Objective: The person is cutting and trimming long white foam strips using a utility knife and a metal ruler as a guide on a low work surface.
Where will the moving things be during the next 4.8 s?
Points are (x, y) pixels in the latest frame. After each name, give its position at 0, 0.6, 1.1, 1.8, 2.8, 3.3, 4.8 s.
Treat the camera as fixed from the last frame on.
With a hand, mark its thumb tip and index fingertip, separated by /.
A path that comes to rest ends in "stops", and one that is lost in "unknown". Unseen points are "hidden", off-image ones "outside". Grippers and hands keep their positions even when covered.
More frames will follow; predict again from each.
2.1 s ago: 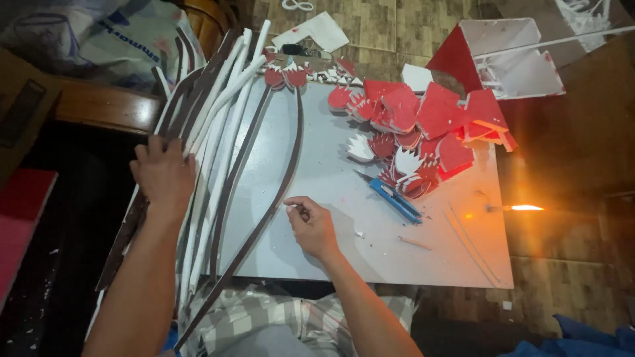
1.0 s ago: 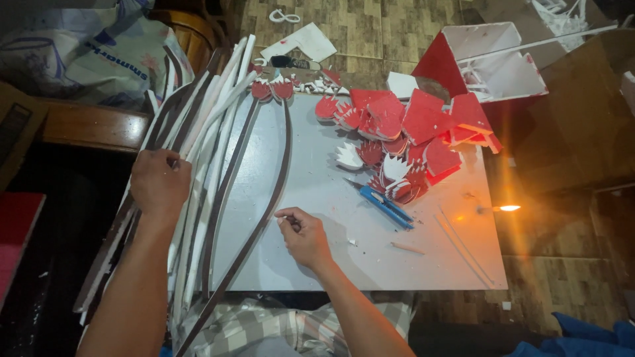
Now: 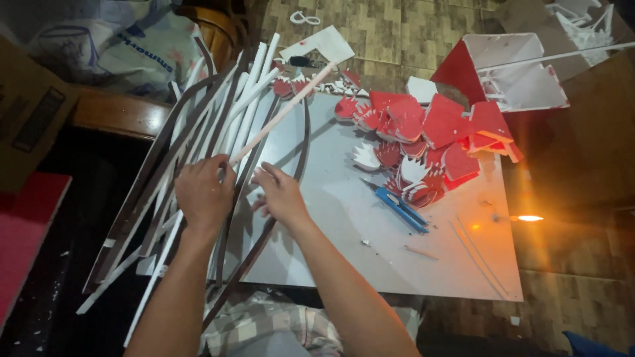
long white foam strip with brown face: (216, 174) (229, 188) (294, 187) (376, 236) (366, 199) (318, 206) (355, 244)
bundle of long white and brown foam strips: (189, 159) (203, 159) (207, 167) (214, 164) (216, 158) (213, 153) (207, 168)
left hand: (225, 168)/(225, 159) (202, 199)/(202, 189) (191, 198)/(199, 188) (209, 189)/(188, 157) (242, 195)/(203, 160) (229, 195)/(193, 169) (353, 218)/(348, 200)
right hand: (256, 171)/(262, 167) (250, 165)/(252, 168) (302, 177)/(298, 182) (352, 230)/(342, 230) (366, 129)/(353, 139) (309, 141)/(299, 156) (422, 241)/(421, 228)

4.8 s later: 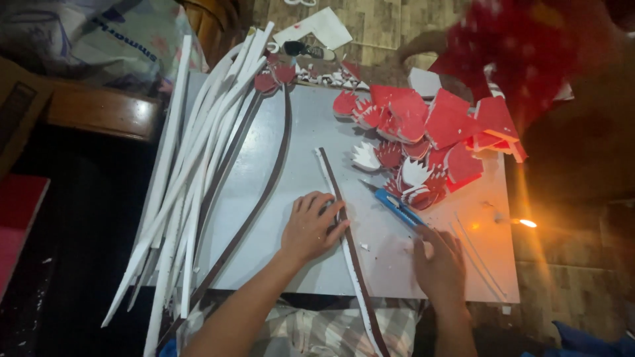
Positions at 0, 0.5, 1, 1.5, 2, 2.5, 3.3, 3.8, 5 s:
blue utility knife: (399, 207) (397, 209) (401, 224) (369, 222) (368, 230) (368, 226) (343, 196) (337, 193) (332, 188)
left hand: (347, 222)/(342, 203) (345, 222)/(345, 202) (346, 221)/(345, 201) (346, 224)/(346, 205) (326, 196)/(325, 182) (326, 193)/(326, 192) (339, 207)/(334, 193) stops
right hand: (418, 244)/(418, 231) (411, 237)/(420, 221) (409, 252)/(412, 228) (347, 250)/(370, 232) (353, 255)/(372, 238) (366, 252)/(373, 235) (348, 218)/(352, 193) (343, 214)/(344, 189) (340, 208)/(339, 184)

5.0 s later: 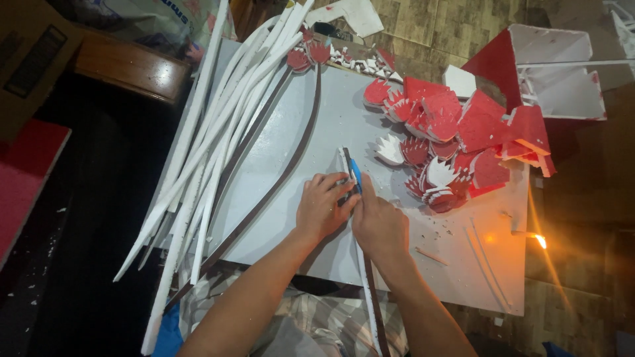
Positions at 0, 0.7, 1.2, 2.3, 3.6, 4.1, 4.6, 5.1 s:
left hand: (359, 197)/(354, 184) (360, 197)/(354, 183) (358, 197)/(354, 183) (357, 207)/(359, 192) (360, 233)/(363, 202) (348, 147)/(350, 142) stops

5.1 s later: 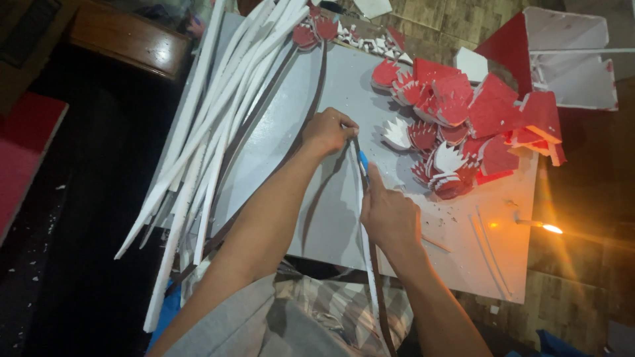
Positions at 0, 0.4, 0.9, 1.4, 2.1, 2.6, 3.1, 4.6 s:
blue utility knife: (364, 166) (363, 166) (365, 170) (367, 173) (366, 175) (368, 185) (371, 200) (379, 243)
right hand: (374, 193)/(371, 168) (373, 190)/(372, 168) (375, 198)/(374, 173) (376, 201)/(376, 177) (373, 198)/(373, 175) (377, 213)/(376, 189) (380, 227)/(378, 202) (384, 279)/(389, 245)

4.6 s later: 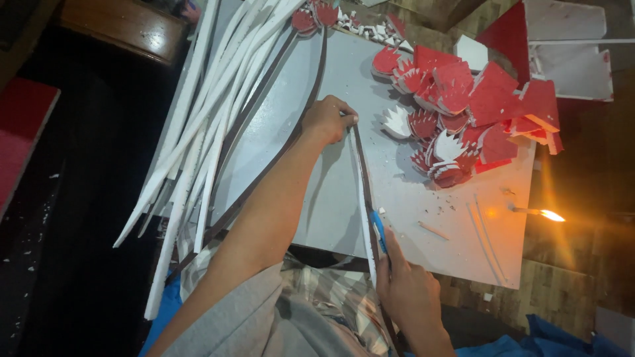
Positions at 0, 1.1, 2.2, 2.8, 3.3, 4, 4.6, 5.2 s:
long white foam strip with brown face: (369, 230) (383, 232) (371, 221) (382, 223) (378, 226) (383, 228) (377, 228) (372, 228)
blue utility knife: (380, 228) (418, 293) (394, 208) (409, 201) (401, 195) (407, 186) (390, 172) (392, 171)
left hand: (352, 122)/(353, 123) (354, 120)/(355, 120) (361, 135)/(352, 114) (363, 132)/(357, 123) (368, 144)/(358, 130) (371, 148)/(362, 137) (363, 144)/(349, 124) (367, 166)/(368, 149)
right hand: (385, 263)/(390, 230) (430, 326)/(432, 292) (373, 225)/(380, 227) (380, 214)/(394, 225) (376, 213)/(390, 220) (401, 197)/(395, 204) (390, 187)/(391, 179) (390, 189)/(398, 169)

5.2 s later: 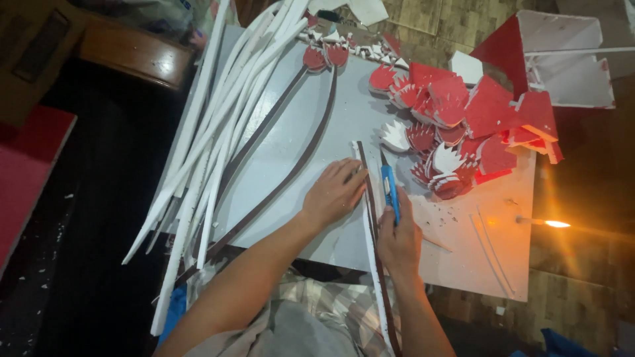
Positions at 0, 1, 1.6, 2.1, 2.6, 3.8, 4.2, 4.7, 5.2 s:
long white foam strip with brown face: (373, 246) (371, 243) (370, 244) (371, 247) (374, 252) (372, 219) (369, 214) stops
blue utility knife: (391, 190) (369, 179) (365, 171) (365, 171) (371, 193) (398, 213) (385, 228) (380, 221) (378, 213)
left hand: (367, 185)/(368, 168) (363, 183)/(359, 175) (363, 186)/(357, 177) (347, 170)/(359, 145) (338, 167)/(361, 147) (370, 173)/(368, 154) (366, 169)/(366, 150) (364, 168)/(367, 147) (367, 168)/(368, 154)
right hand: (389, 208)/(397, 189) (373, 199)/(375, 174) (370, 191)/(370, 168) (373, 196)/(372, 171) (379, 218)/(377, 191) (391, 231)/(405, 214) (383, 244)/(393, 220) (385, 238)/(391, 218) (386, 238)/(386, 214)

